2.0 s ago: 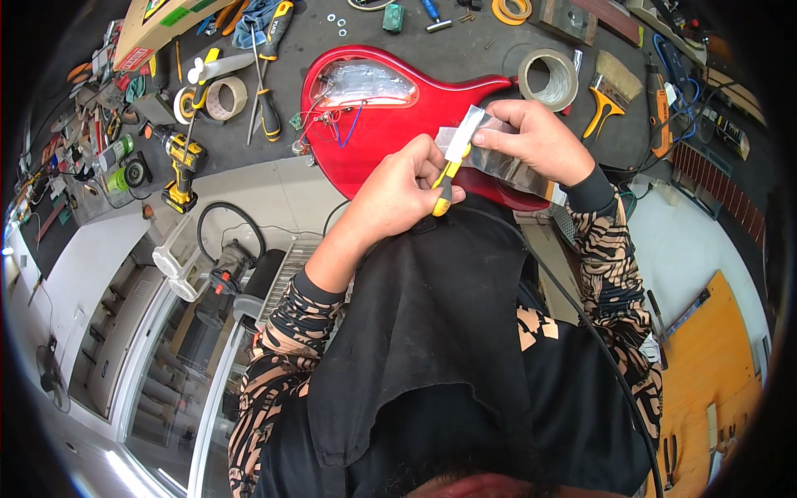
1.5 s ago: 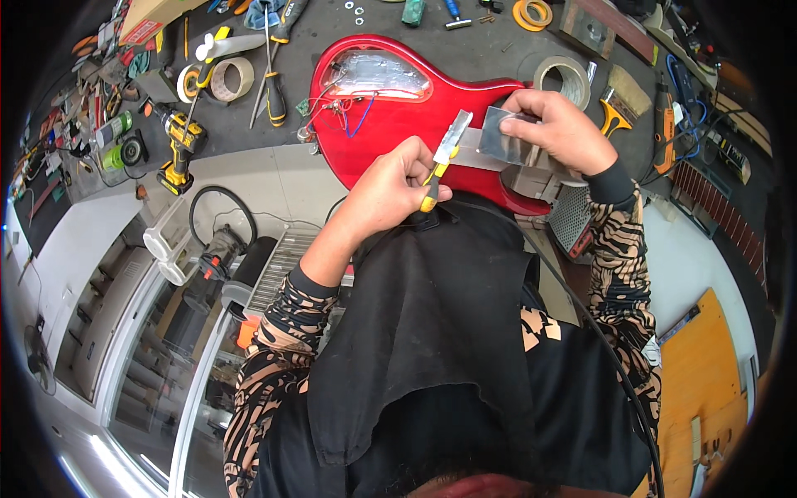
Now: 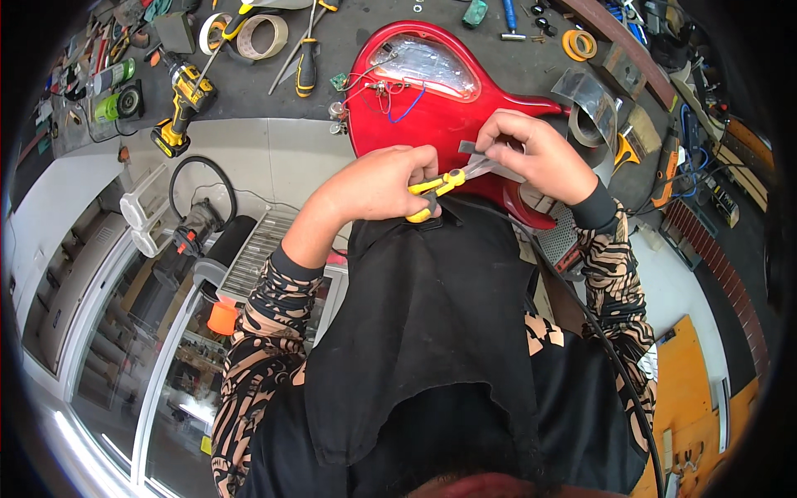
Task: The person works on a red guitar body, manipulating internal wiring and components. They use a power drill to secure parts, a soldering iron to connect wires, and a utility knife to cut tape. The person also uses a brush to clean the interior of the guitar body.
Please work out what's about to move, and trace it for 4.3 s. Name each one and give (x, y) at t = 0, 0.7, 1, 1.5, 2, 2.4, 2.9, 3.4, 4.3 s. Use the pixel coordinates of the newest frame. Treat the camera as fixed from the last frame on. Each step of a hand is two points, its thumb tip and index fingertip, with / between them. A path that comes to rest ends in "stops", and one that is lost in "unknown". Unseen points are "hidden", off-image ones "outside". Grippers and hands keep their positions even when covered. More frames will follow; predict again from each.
yellow-handled scissors: (448, 182) (392, 229) (371, 253) (394, 281) (429, 275) (432, 267) (433, 264) stops
small foil tape piece: (488, 161) (474, 173) (440, 209) (443, 272) (477, 275) (474, 269) (473, 265) stops
left hand: (428, 207)/(426, 180) (412, 258)/(393, 231) (383, 290)/(376, 255) (386, 323)/(396, 273) (425, 317)/(427, 266) (427, 310)/(431, 259) (429, 308)/(433, 258) (432, 307)/(436, 259) (435, 306)/(442, 257)
right hand: (494, 155)/(484, 148) (484, 190)/(464, 158) (456, 230)/(436, 188) (461, 295)/(437, 252) (500, 289)/(467, 262) (498, 283)/(464, 258) (497, 278)/(461, 255) (499, 280)/(465, 256) (501, 275)/(467, 250)

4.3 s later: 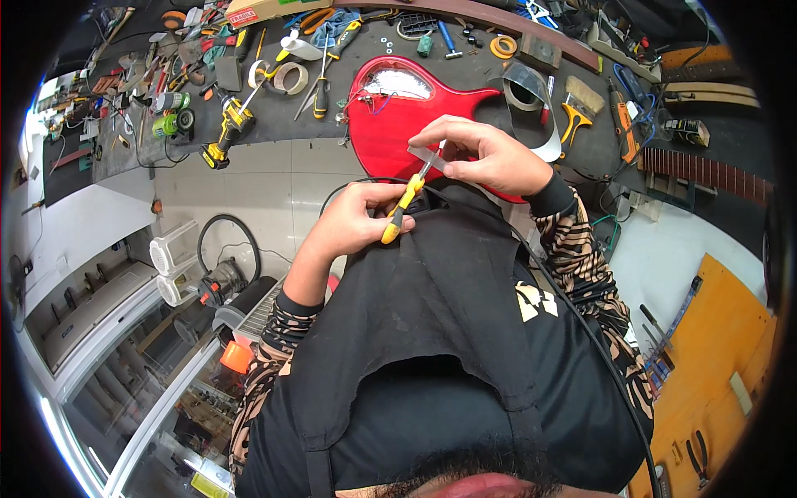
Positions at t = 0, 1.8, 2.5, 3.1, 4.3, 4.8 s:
yellow-handled scissors: (411, 190) (360, 157) (389, 53) (381, 52) (378, 40) (360, 41)
red guitar body: (403, 117) (403, 117) (415, 126) (419, 135) (415, 127) (408, 111)
small foil tape piece: (428, 157) (448, 91) (537, 203) (547, 208) (537, 193) (470, 90)
left hand: (413, 228)/(416, 193) (363, 179)/(360, 166) (386, 68)/(382, 48) (390, 66)/(376, 53) (386, 55)/(372, 42) (367, 56)/(352, 39)
right hand: (454, 171)/(416, 145) (452, 89)/(448, 82) (536, 197)/(551, 196) (560, 204)/(569, 205) (548, 193)/(554, 193) (476, 93)/(479, 86)

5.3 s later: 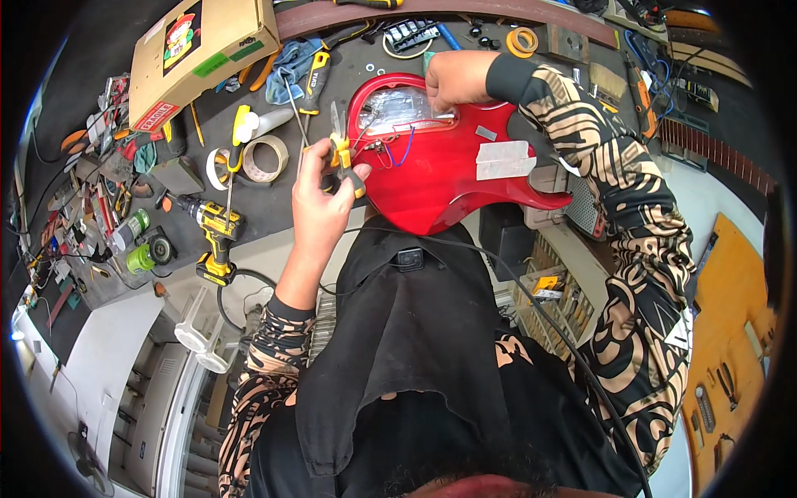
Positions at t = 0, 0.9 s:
yellow-handled scissors: (342, 149) (373, 158)
small foil tape piece: (496, 133) (447, 146)
left hand: (365, 168)/(337, 145) (422, 178)/(379, 146)
right hand: (445, 108)/(443, 105) (457, 136)/(449, 131)

